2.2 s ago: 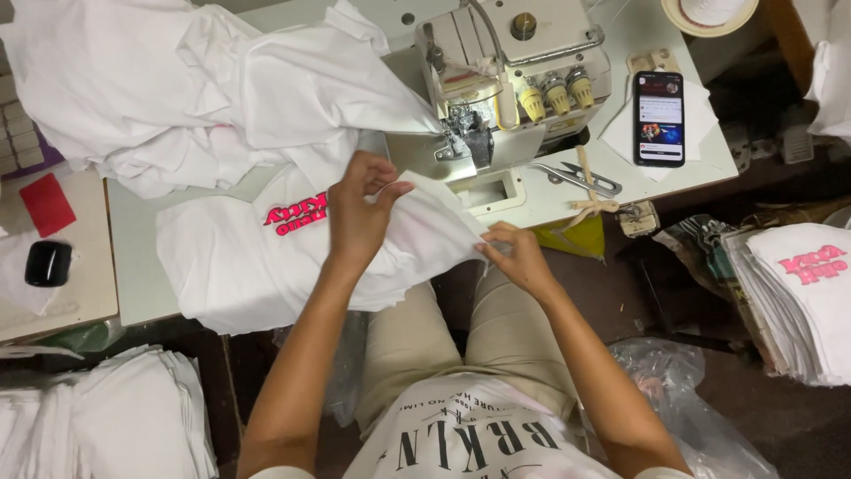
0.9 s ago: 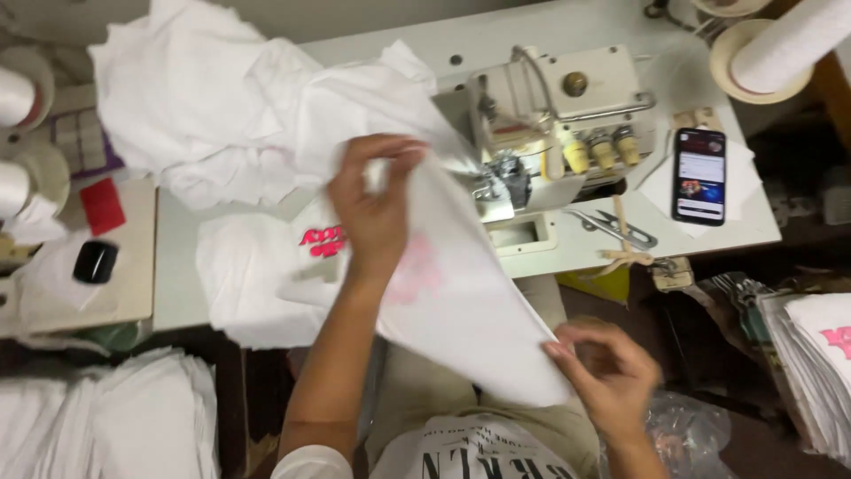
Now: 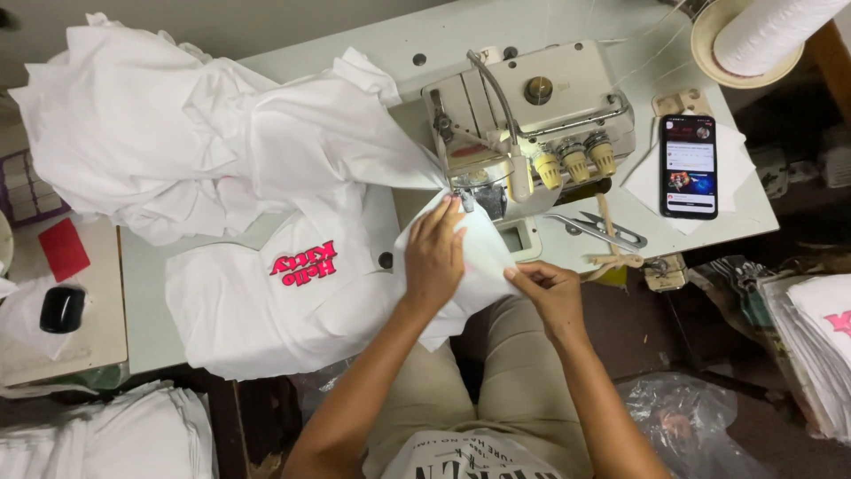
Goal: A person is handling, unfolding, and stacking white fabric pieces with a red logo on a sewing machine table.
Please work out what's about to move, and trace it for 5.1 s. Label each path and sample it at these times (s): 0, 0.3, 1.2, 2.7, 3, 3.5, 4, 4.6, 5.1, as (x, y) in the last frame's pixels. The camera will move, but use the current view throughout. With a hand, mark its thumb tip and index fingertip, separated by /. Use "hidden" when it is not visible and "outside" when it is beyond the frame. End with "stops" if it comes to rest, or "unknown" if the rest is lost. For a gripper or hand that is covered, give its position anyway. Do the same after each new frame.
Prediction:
white fabric panel with red logo: (465, 263) (430, 252) (377, 211) (340, 99) (347, 117) stops
plain white fabric piece: hidden hidden hidden hidden hidden hidden hidden outside (846, 148)
left hand: (463, 226)/(459, 203) (419, 202)/(398, 179) (440, 184)/(421, 150) (299, 71)/(252, 61) (323, 150)/(315, 179) (386, 232)/(371, 170) (433, 209)/(395, 198) (400, 253)/(376, 207) (403, 243)/(386, 207)
right hand: (502, 274)/(507, 266) (474, 261)/(481, 256) (480, 250)/(480, 261) (507, 237)/(517, 267) (501, 236)/(512, 265) (720, 230)/(705, 232) outside outside outside

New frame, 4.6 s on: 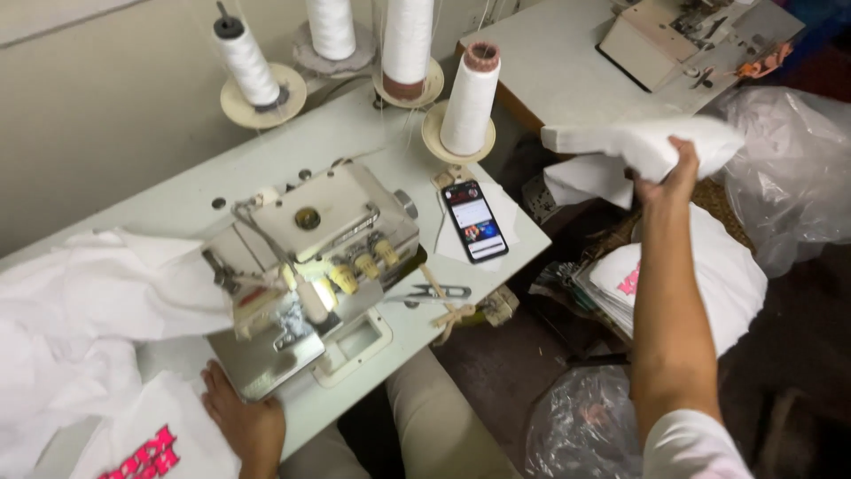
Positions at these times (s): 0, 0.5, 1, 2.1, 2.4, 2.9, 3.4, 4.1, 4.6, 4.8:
stack of plain white fabric pieces: (645, 146) (614, 153) (622, 162) (595, 391) (441, 445) (448, 445) (428, 464) stops
plain white fabric piece: (588, 182) (566, 176) (574, 185) (536, 449) outside outside outside (417, 412) (463, 472) (467, 443)
left hand: (259, 401)/(212, 367) (259, 388)/(224, 362) (283, 400)/(239, 377) (581, 454)/(577, 425) outside outside outside (311, 440)/(311, 422) (431, 439)/(430, 418) (365, 450)/(377, 432)
right hand: (670, 137)/(670, 137) (619, 170)/(621, 179) (649, 155)/(640, 159) outside/(639, 357) (479, 471)/(477, 430) (517, 447)/(519, 409) outside/(356, 448) (467, 403)/(466, 390) (441, 455)/(428, 448) (483, 401)/(484, 389)

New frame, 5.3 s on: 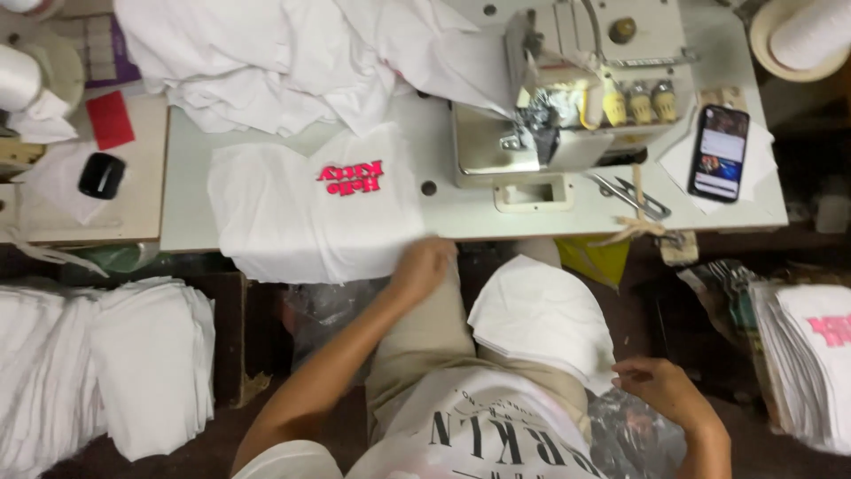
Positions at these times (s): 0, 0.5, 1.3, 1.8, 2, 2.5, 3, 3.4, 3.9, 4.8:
white fabric panel with red logo: (316, 213) (317, 208) (315, 206) (314, 215) (313, 217) (414, 223) (438, 204) (436, 199) (433, 196) (439, 202)
left hand: (440, 257)/(454, 254) (397, 159)/(392, 166) (404, 156)/(393, 164) (381, 177)/(377, 169) (310, 201)/(312, 198) (528, 188)/(531, 182) (512, 154)/(510, 115) (504, 179)/(506, 135) (522, 166)/(504, 114) (492, 298)/(493, 295)
right hand: (616, 382)/(611, 374) (433, 248)/(429, 234) (394, 225)/(408, 194) (390, 224)/(413, 184) (372, 243)/(380, 241) (490, 258)/(490, 254) (527, 247)/(529, 246) (601, 306)/(595, 300) (582, 299)/(578, 290) (545, 339)/(541, 321)

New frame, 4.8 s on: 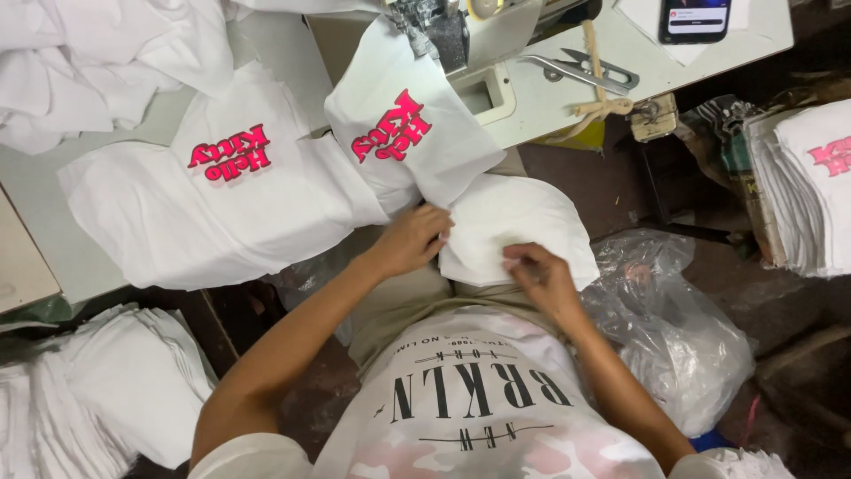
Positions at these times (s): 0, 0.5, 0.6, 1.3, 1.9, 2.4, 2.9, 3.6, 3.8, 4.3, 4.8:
white fabric panel with red logo: (326, 180) (326, 180) (326, 180) (314, 190) (329, 213) (295, 278) (272, 275) (307, 167) (314, 172) (316, 168) (322, 165)
plain white fabric piece: (512, 233) (482, 274) (429, 293) (403, 156) (396, 184) (351, 283) (362, 280) (391, 135) (389, 127) (400, 126) (387, 113)
left hand: (444, 240)/(444, 237) (382, 230)/(389, 224) (323, 210)/(327, 202) (385, 57)/(376, 60) (362, 125)/(362, 124) (201, 240)/(190, 234) (214, 247)/(213, 239) (404, 85)/(403, 81) (443, 101)/(451, 88) (408, 99)/(403, 66) (357, 38)/(337, 4)
right hand: (510, 270)/(501, 253) (588, 300)/(579, 287) (560, 322)/(555, 314) (457, 150)/(459, 139) (468, 189)/(469, 179) (520, 269)/(517, 262) (527, 272)/(529, 271) (414, 131)/(422, 126) (445, 126)/(444, 119) (441, 131)/(443, 127) (428, 121)/(429, 121)

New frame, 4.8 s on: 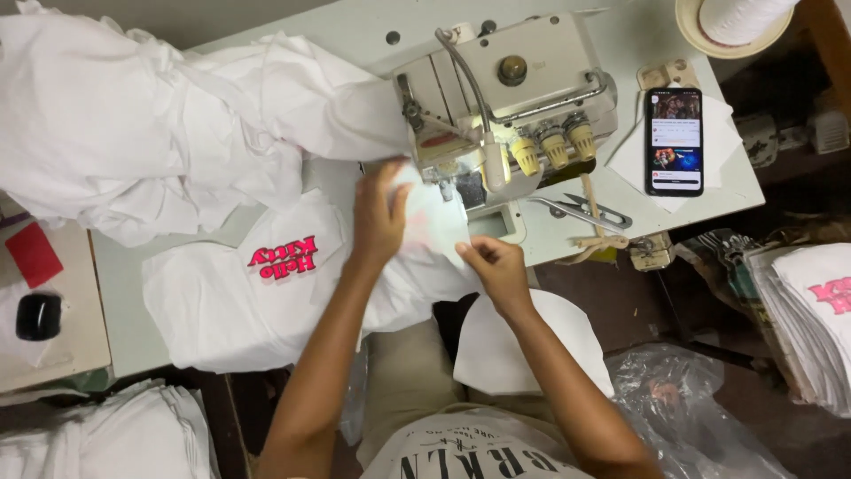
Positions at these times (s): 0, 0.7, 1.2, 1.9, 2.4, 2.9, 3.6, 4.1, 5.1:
white fabric panel with red logo: (366, 273) (339, 275) (334, 282) (339, 283) (350, 268) (343, 235) (353, 162) (296, 114) (304, 160)
white fabric panel with red logo: (253, 286) (253, 286) (253, 286) (253, 286) (253, 286) (253, 286) (253, 286) (253, 286) (237, 320)
plain white fabric piece: (425, 239) (405, 229) (407, 233) (410, 234) (415, 228) (406, 189) (382, 164) (327, 121) (366, 127)
left hand: (408, 183)/(397, 160) (424, 251)/(424, 239) (444, 311)/(447, 302) (465, 321)/(464, 322) (437, 226)/(421, 191) (431, 175)/(412, 135) (346, 142)/(319, 117) (240, 127)/(215, 104) (298, 243)/(295, 250)
right hand: (458, 245)/(459, 244) (449, 291)/(451, 290) (462, 295)/(458, 295) (469, 304)/(461, 298) (472, 296)/(478, 291) (464, 238)/(468, 237) (490, 255)/(503, 284) (484, 317)/(489, 336) (344, 336)/(343, 330)

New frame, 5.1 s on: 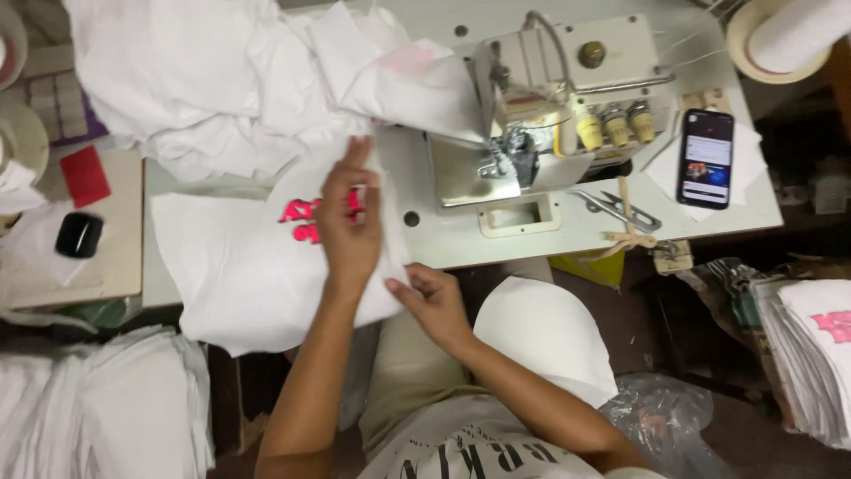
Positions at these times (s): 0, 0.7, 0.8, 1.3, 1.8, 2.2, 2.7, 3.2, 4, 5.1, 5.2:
white fabric panel with red logo: (286, 259) (366, 265) (361, 260) (361, 260) (361, 260) (361, 260) (361, 260) (364, 259) (375, 277) (391, 248) (384, 249)
plain white fabric piece: (543, 337) (543, 337) (543, 337) (543, 337) (538, 333) (541, 325) (460, 310) (456, 257) (428, 281) (481, 226) (473, 221)
left hand: (376, 180)/(376, 183) (496, 200)/(490, 168) (503, 278)/(502, 272) (485, 361)/(486, 356) (486, 350)/(489, 347) (538, 308)/(538, 296) (444, 206)/(442, 211) (487, 178)/(476, 173) (326, 230)/(328, 233) (480, 169)/(486, 156) (470, 152)/(471, 139)
right hand: (387, 287)/(387, 281) (522, 284)/(526, 273) (540, 297)/(544, 287) (542, 349)/(541, 342) (528, 365)/(524, 356) (567, 348)/(569, 333) (530, 359)/(529, 364) (511, 258)/(510, 252) (532, 312)/(546, 311) (513, 233)/(518, 228) (500, 236)/(506, 232)

